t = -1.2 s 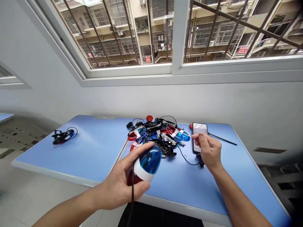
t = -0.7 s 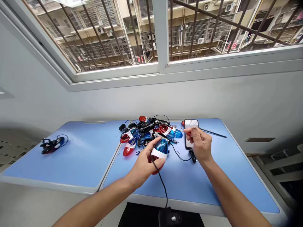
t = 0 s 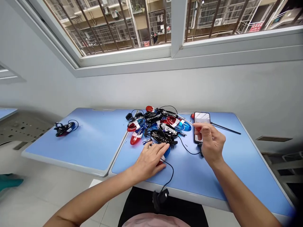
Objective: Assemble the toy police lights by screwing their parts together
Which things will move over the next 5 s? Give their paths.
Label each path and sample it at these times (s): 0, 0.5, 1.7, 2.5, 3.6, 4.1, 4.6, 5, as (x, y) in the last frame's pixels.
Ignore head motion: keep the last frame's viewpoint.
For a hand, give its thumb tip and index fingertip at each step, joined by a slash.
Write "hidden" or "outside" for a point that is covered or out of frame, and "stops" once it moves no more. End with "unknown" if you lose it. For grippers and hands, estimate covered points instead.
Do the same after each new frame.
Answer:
red and blue toy police light with black base and cord: (162, 153) (163, 158) (154, 178) (134, 134) (151, 151) (151, 151) (157, 151) (161, 151)
small screwdriver with clear and red handle: (196, 125) (192, 127) (185, 144) hidden (196, 152) (182, 151) (170, 150) (166, 146)
left hand: (163, 162)/(170, 145) (162, 168)/(161, 139) (167, 196)/(161, 176) (145, 134)/(143, 134) (148, 155)/(153, 144) (151, 159)/(152, 143) (157, 158)/(158, 145) (161, 158)/(164, 146)
right hand: (203, 125)/(191, 127) (198, 126)/(188, 129) (192, 146)/(181, 140) (187, 187)/(182, 180) (189, 145)/(189, 143) (177, 152)/(173, 147) (169, 149)/(169, 152) (164, 144)/(164, 149)

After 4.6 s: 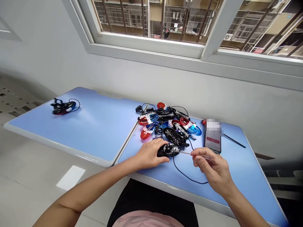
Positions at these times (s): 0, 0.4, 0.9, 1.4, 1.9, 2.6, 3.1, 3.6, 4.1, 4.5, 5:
small screwdriver with clear and red handle: (194, 154) (191, 150) (184, 145) (180, 144) (179, 142) (180, 139) (179, 138) (180, 138) (181, 137) (182, 138) (185, 140)
left hand: (168, 158)/(169, 145) (172, 159)/(175, 148) (171, 159)/(175, 149) (171, 160)/(174, 151) (172, 160)/(174, 151) (170, 160)/(172, 152) (170, 159)/(171, 152) (170, 160)/(170, 152) (170, 160)/(170, 152) (170, 159)/(171, 152) (170, 160)/(172, 151)
right hand: (194, 154)/(190, 156) (191, 147)/(187, 152) (186, 142)/(185, 147) (181, 140)/(181, 144) (181, 135)/(183, 143) (182, 133)/(179, 133) (185, 132)/(178, 130) (187, 130)/(178, 132) (187, 130)/(180, 125) (185, 132)/(183, 118) (188, 134)/(187, 132)

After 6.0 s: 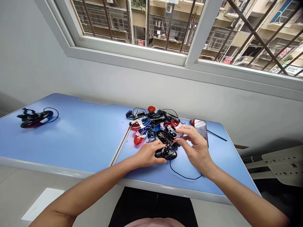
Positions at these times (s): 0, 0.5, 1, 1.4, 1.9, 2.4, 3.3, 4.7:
left hand: (165, 161)/(165, 154) (165, 161)/(165, 153) (165, 162)/(166, 152) (166, 162)/(167, 147) (165, 162)/(165, 149) (166, 162)/(166, 149) (170, 156)/(170, 149) (161, 143)/(163, 136)
right hand: (179, 136)/(175, 132) (180, 136)/(176, 130) (179, 138)/(175, 133) (179, 138)/(177, 131) (182, 141)/(185, 132) (182, 140)/(184, 131) (183, 138)/(184, 131) (181, 135)/(181, 129)

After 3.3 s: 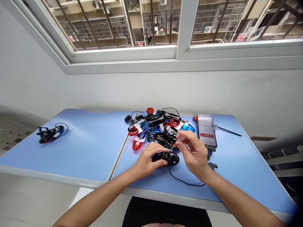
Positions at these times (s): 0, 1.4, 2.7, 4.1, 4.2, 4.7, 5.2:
small screwdriver with clear and red handle: (176, 143) (174, 138) (190, 149) (190, 148) (189, 149) (190, 149) (189, 147)
left hand: (168, 161)/(168, 153) (161, 146)/(161, 139) (174, 169)/(175, 155) (174, 170)/(173, 153) (174, 170)/(174, 153) stops
right hand: (178, 141)/(176, 133) (178, 136)/(175, 131) (192, 144)/(189, 137) (195, 147)/(189, 139) (193, 149)/(187, 140) (190, 147)/(190, 140) (192, 143)/(189, 139)

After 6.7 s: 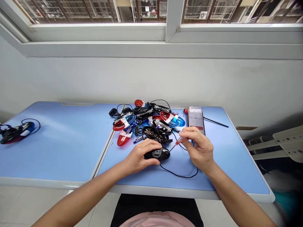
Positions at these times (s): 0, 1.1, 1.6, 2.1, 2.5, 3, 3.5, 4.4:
right hand: (181, 138)/(177, 135) (179, 138)/(177, 132) (180, 138)/(177, 131) (177, 140)/(177, 130) (176, 141)/(176, 131) (177, 139)/(177, 131) (180, 139)/(179, 129) (177, 140)/(176, 131)

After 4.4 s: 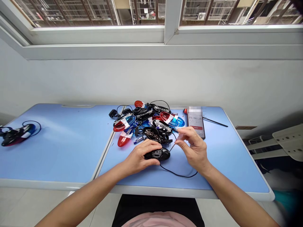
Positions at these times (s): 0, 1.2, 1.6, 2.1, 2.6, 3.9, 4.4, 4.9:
right hand: (177, 140)/(176, 132) (180, 137)/(179, 124) (179, 137)/(178, 125) (179, 137)/(177, 126) (177, 139)/(175, 130) (180, 140)/(177, 129) (181, 139)/(177, 128) (179, 139)/(176, 131)

